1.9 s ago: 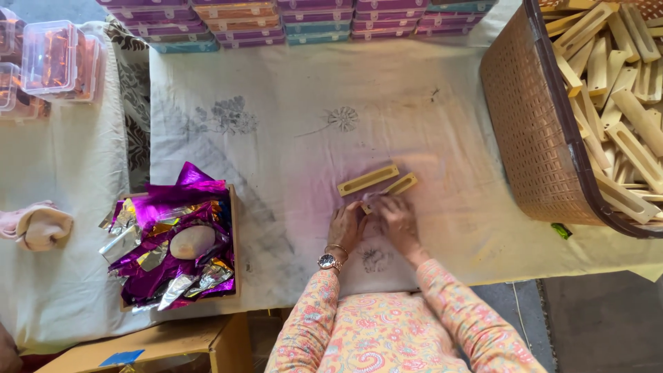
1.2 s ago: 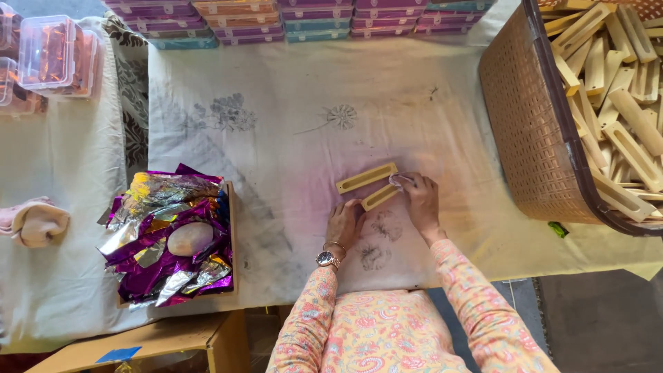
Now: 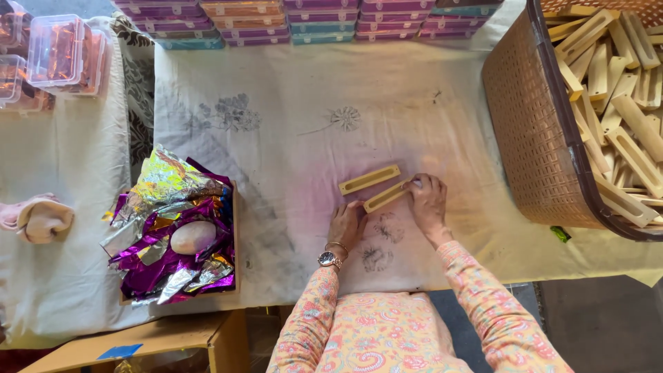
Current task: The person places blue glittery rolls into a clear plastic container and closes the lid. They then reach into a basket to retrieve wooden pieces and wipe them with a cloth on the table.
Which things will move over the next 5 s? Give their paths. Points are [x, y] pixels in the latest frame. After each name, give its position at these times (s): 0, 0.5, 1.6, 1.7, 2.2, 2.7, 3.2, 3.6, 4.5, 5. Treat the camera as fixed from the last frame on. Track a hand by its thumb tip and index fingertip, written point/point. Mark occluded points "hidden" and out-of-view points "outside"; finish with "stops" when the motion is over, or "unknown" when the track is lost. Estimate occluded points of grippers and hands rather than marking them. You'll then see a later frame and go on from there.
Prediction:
small white wiping cloth: [413, 183] [374, 202] [379, 193] [402, 178] [397, 183] [379, 196] [366, 200] [394, 182] [381, 189] [366, 203]
right hand: [407, 193]/[404, 187] [379, 209]/[375, 201] [386, 207]/[376, 191] [400, 193]/[392, 178] [400, 197]/[390, 180] [394, 206]/[380, 193] [382, 217]/[369, 199] [397, 195]/[393, 180] [393, 208]/[380, 187] [386, 217]/[370, 199]

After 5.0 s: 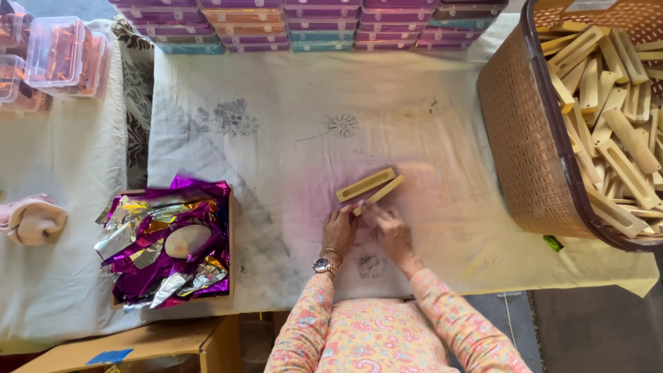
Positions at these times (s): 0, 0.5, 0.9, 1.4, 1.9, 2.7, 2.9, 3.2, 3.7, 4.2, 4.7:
small white wiping cloth: [363, 207] [421, 189] [395, 195] [405, 185] [401, 182] [368, 204] [374, 201] [395, 181] [401, 180] [371, 203] [361, 209]
right hand: [382, 221]/[366, 204] [418, 204]/[416, 189] [401, 208]/[395, 197] [406, 201]/[402, 185] [402, 201]/[395, 182] [381, 219]/[371, 204] [385, 216]/[374, 201] [398, 199]/[390, 181] [406, 194]/[396, 177] [386, 221]/[373, 200] [377, 227]/[363, 206]

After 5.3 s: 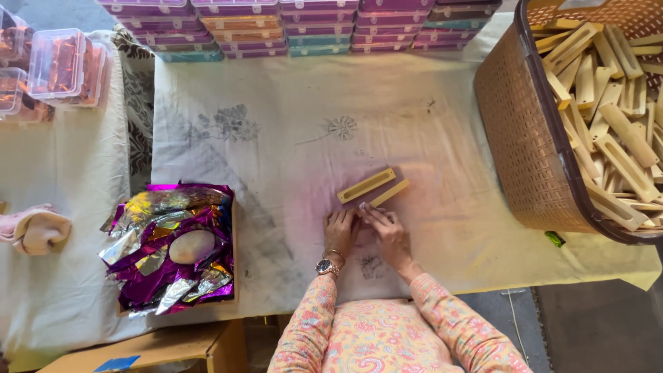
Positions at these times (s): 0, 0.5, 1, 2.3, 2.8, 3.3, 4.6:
slotted wooden piece: [384, 197] [384, 199] [381, 199] [383, 197] [380, 198] [378, 201] [424, 171]
small white wiping cloth: [364, 208] [392, 194] [397, 192] [375, 201] [401, 186] [396, 191] [442, 194]
left hand: [359, 220]/[357, 207] [363, 221]/[362, 210] [363, 221]/[357, 204] [363, 222]/[355, 198] [363, 220]/[355, 203] [361, 220]/[357, 208] [349, 211]/[343, 192]
right hand: [380, 228]/[365, 205] [397, 210]/[387, 196] [401, 203]/[393, 187] [388, 216]/[376, 197] [407, 194]/[401, 178] [396, 203]/[389, 186] [437, 193]/[444, 181]

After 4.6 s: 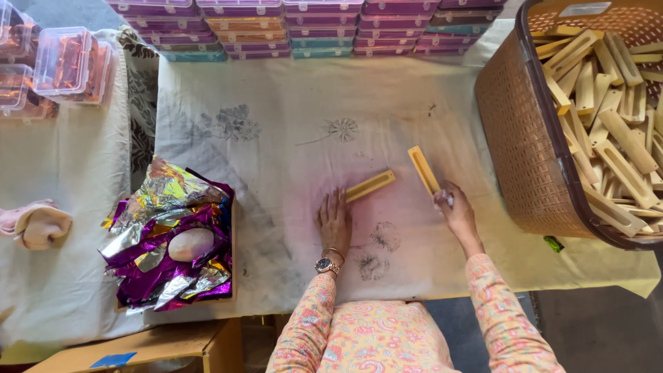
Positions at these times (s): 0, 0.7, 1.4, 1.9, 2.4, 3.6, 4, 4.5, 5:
slotted wooden piece: [368, 186] [381, 202] stops
small white wiping cloth: [443, 197] [385, 201] [397, 189] [400, 193] [392, 202] [400, 198] [358, 211] [357, 214] [370, 206]
left hand: [350, 212]/[344, 192] [358, 223]/[353, 208] stops
right hand: [438, 196]/[445, 185] [393, 218]/[382, 199] [400, 201]/[394, 186] [401, 202]/[396, 187] [389, 213]/[383, 200] [396, 203]/[395, 191] [369, 230]/[359, 210] [372, 233]/[362, 214] [383, 225]/[370, 207]

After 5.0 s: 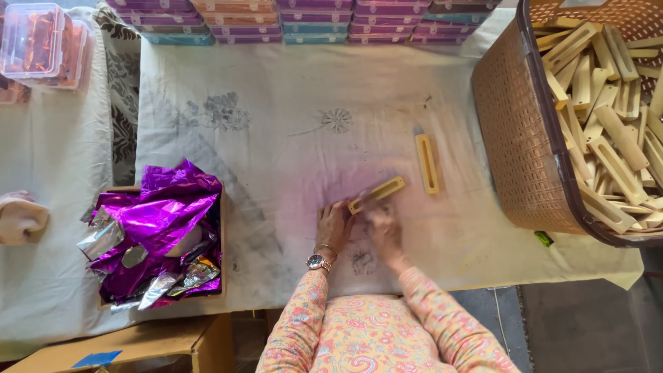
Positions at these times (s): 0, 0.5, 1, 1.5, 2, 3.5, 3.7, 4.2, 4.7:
small white wiping cloth: [366, 199] [400, 189] [394, 188] [394, 187] [373, 197] [393, 173] [361, 205] [370, 197] [391, 180]
right hand: [378, 218]/[366, 199] [401, 191]/[398, 174] [395, 201]/[390, 181] [393, 204]/[390, 190] [381, 213]/[372, 197] [397, 193]/[388, 174] [375, 221]/[364, 203] [380, 217]/[371, 196] [394, 199]/[386, 181]

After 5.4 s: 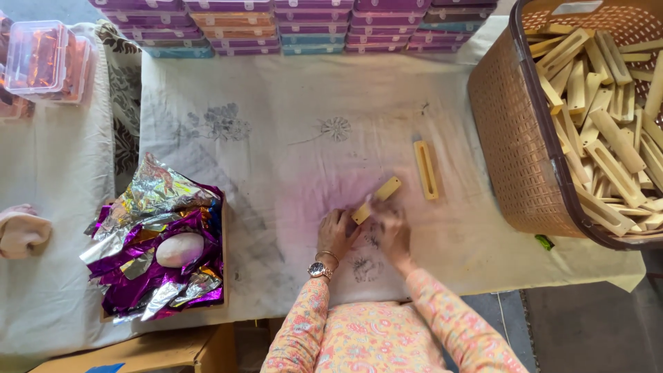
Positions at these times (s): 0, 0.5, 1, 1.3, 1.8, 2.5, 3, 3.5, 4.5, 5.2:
small white wiping cloth: [372, 202] [390, 185] [394, 186] [395, 187] [391, 187] [399, 186] [386, 192] [369, 205] [378, 195] [359, 221]
right hand: [381, 221]/[371, 201] [393, 203]/[386, 188] [397, 197]/[390, 184] [396, 201]/[391, 188] [393, 202]/[390, 187] [403, 195]/[396, 178] [391, 208]/[380, 190] [379, 221]/[368, 203] [381, 211]/[372, 193] [366, 232]/[361, 215]

